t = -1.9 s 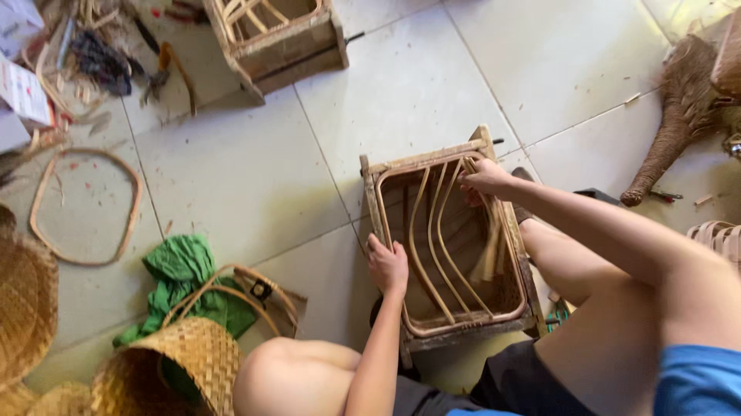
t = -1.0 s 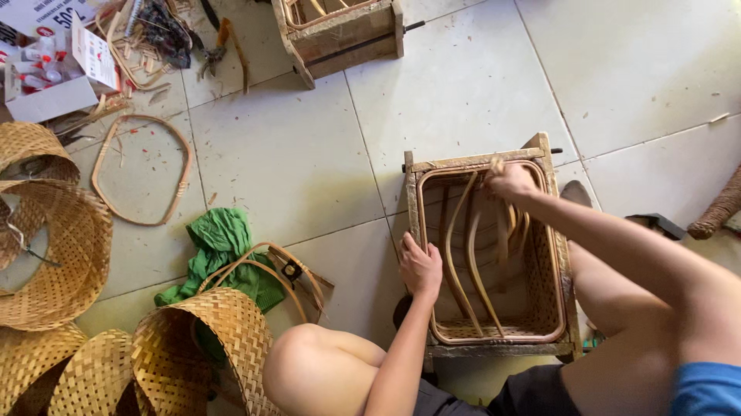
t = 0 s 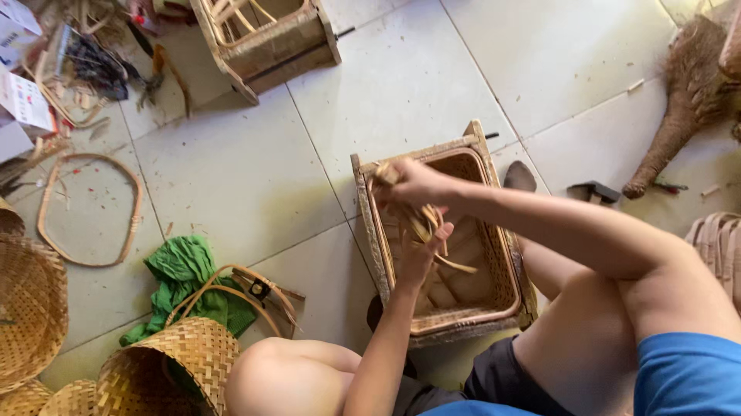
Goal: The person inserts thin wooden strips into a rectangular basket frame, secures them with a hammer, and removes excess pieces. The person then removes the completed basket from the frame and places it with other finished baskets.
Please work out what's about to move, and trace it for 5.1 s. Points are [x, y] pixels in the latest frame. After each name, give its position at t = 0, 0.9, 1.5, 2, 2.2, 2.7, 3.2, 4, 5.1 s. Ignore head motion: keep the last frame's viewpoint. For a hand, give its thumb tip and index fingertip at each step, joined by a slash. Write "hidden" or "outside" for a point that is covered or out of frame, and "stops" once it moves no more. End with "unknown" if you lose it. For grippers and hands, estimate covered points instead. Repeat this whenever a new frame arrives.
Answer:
bunch of curved bamboo strips: [419, 214] [357, 204] [263, 143] [180, 89] stops
pair of long brown bamboo strips: hidden [424, 266] [424, 266] [424, 266] [425, 237] [418, 244] [408, 234] [583, 212] [583, 212]
bunch of short pale bamboo strips: hidden hidden hidden [440, 217] [440, 217] [440, 217] [440, 217] [440, 217] [430, 259]
left hand: [440, 227]/[441, 220] [392, 228]/[368, 223] [400, 230]/[371, 221] [393, 232]/[364, 225] [391, 230]/[362, 224] [391, 229]/[362, 222] [388, 225]/[360, 220] stops
right hand: [375, 198]/[380, 197] [368, 217]/[366, 211] [346, 158]/[340, 155] [418, 214]/[427, 192] [418, 215]/[424, 193] [408, 221]/[404, 197] [399, 211]/[397, 206] [438, 234]/[433, 221] [427, 283]/[430, 284]

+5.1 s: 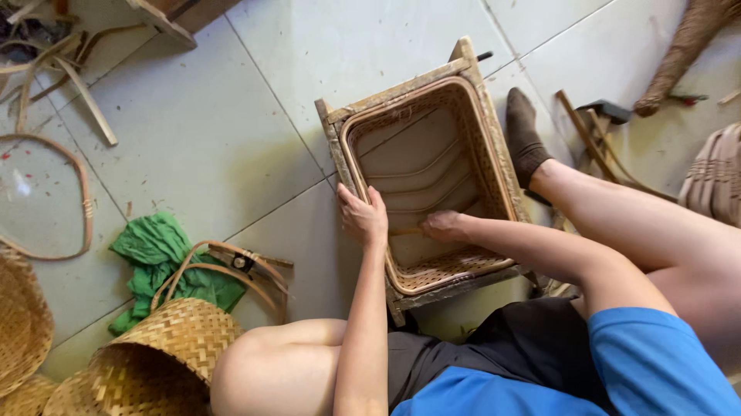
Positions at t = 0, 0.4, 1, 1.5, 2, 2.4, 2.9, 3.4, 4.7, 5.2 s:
bunch of short pale bamboo strips: [423, 214] [432, 202] [419, 204] [416, 179] [413, 167] [444, 190] [525, 180] [599, 170] stops
long thin bamboo hoop strip: hidden hidden hidden hidden hidden hidden [475, 267] [468, 246] outside [675, 188]
left hand: [368, 185]/[336, 181] [369, 188]/[334, 184] [367, 188]/[333, 184] [365, 186]/[331, 183] [364, 187]/[329, 184] [376, 180]/[340, 166] [523, 269]/[484, 266] [483, 257]/[467, 255] [454, 276]/[459, 257] [425, 280]/[429, 258]
right hand: [422, 231]/[425, 230] [424, 225]/[421, 218] [421, 225]/[420, 216] [413, 194]/[412, 192] [404, 175]/[401, 168] [446, 194]/[449, 186] [531, 136]/[527, 135] [461, 231]/[466, 225] [600, 185]/[601, 174] [505, 253]/[520, 248]

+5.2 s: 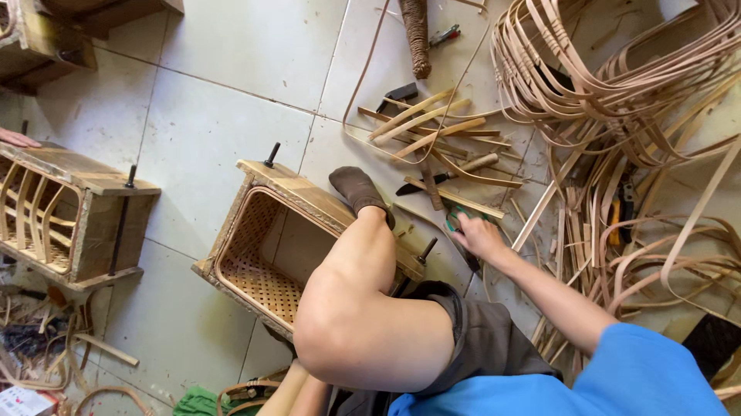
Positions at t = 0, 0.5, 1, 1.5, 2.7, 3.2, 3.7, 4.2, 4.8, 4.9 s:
metal socket wrench: [469, 254] [487, 258] [420, 254] [398, 216] [316, 155] [315, 157] [315, 149] [323, 149] [317, 144] [308, 148]
left hand: [377, 322]/[373, 300] [357, 309]/[354, 287] [395, 320]/[393, 294] [400, 312]/[397, 284] [226, 270]/[233, 270] [224, 275]/[235, 278] [229, 276]/[240, 286] [226, 272]/[238, 277] stops
right hand: [451, 236]/[458, 222] [489, 267]/[491, 241] [422, 262]/[415, 248] [406, 223]/[407, 216] [309, 164]/[313, 157] [300, 166]/[297, 166] [300, 171]/[298, 167] [309, 173]/[312, 168] [298, 174]/[296, 168] [289, 168]/[286, 164]

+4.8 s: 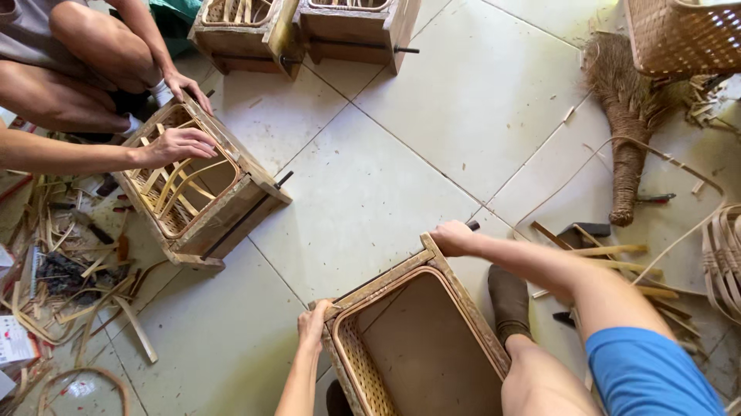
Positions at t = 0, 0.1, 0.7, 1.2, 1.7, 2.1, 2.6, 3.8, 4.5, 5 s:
wooden mold frame holding a woven basket: [423, 352] [423, 352] [423, 352] [423, 352] [423, 352] [423, 352] [423, 352] [423, 352] [423, 352] [429, 388]
metal socket wrench: [461, 231] [455, 232] [457, 239] [460, 234] [465, 230] [466, 229] [463, 235] [484, 217] [379, 277] [411, 268]
left hand: [326, 302]/[328, 314] [326, 302]/[328, 315] [325, 305]/[318, 322] [321, 302]/[310, 302] [321, 295]/[310, 298] [321, 297]/[310, 297] [318, 298]/[303, 297] [319, 300]/[314, 302] [318, 303]/[316, 305] [315, 312]/[307, 313]
right hand: [431, 248]/[431, 242] [428, 240]/[428, 235] [444, 262]/[431, 242] [440, 234]/[433, 225] [434, 232]/[430, 224] [437, 236]/[433, 229] [434, 237]/[433, 231] [447, 224]/[431, 217] [378, 273]/[356, 273] [404, 287]/[378, 271]

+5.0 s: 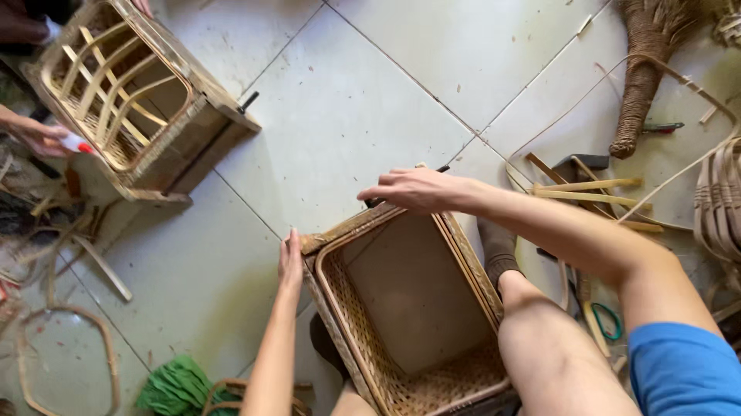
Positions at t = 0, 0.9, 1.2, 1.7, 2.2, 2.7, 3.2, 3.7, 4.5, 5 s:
wooden mold frame holding a woven basket: [411, 306] [369, 229] stops
metal socket wrench: [399, 188] [444, 147] [544, 238] [497, 276] [523, 277] [521, 280] [522, 284] [524, 273] [521, 286] [559, 297]
left hand: [295, 233]/[288, 233] [323, 281]/[274, 258] [369, 346]/[363, 339] [362, 349]/[361, 345] [363, 352]/[364, 353] [370, 352]/[359, 353] [368, 354]/[360, 354] [367, 354]/[358, 353] [360, 354]/[348, 350] [358, 355]/[346, 350]
right hand: [391, 208]/[363, 191] [428, 169]/[428, 139] [536, 251]/[526, 240] [496, 296]/[493, 286] [509, 316]/[499, 292] [502, 287]/[496, 275] [501, 295]/[495, 280] [504, 287]/[497, 279] [521, 293]/[508, 285] [511, 295]/[498, 280]

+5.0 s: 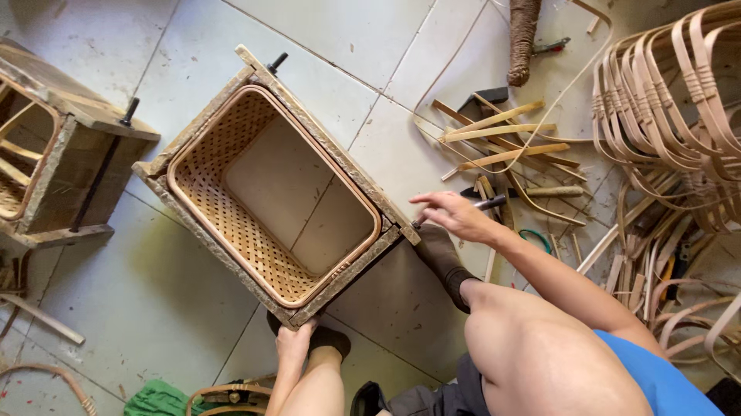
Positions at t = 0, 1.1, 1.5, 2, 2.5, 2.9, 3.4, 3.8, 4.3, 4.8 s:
wooden mold frame holding a woven basket: [276, 194] [276, 194] [276, 194] [276, 203] [275, 201] [274, 210] stops
wooden-handled knife: [523, 192] [523, 192] [523, 192] [523, 192] [523, 192] [523, 192] [523, 192] [595, 230] [298, 98] [237, 48]
left hand: [313, 321]/[303, 320] [312, 323]/[306, 321] [318, 326]/[311, 308] [322, 339]/[309, 314] [324, 337]/[303, 306] [255, 264]/[217, 250] [237, 248]/[210, 241] [236, 252]/[213, 247] [241, 248]/[217, 243] [246, 254]/[221, 248]
right hand: [424, 217]/[410, 208] [421, 215]/[407, 205] [415, 253]/[400, 209] [409, 248]/[394, 204] [415, 250]/[397, 206] [509, 211]/[507, 196] [550, 208]/[545, 192] [598, 232]/[604, 214] [312, 103]/[297, 95] [234, 43]/[248, 55]

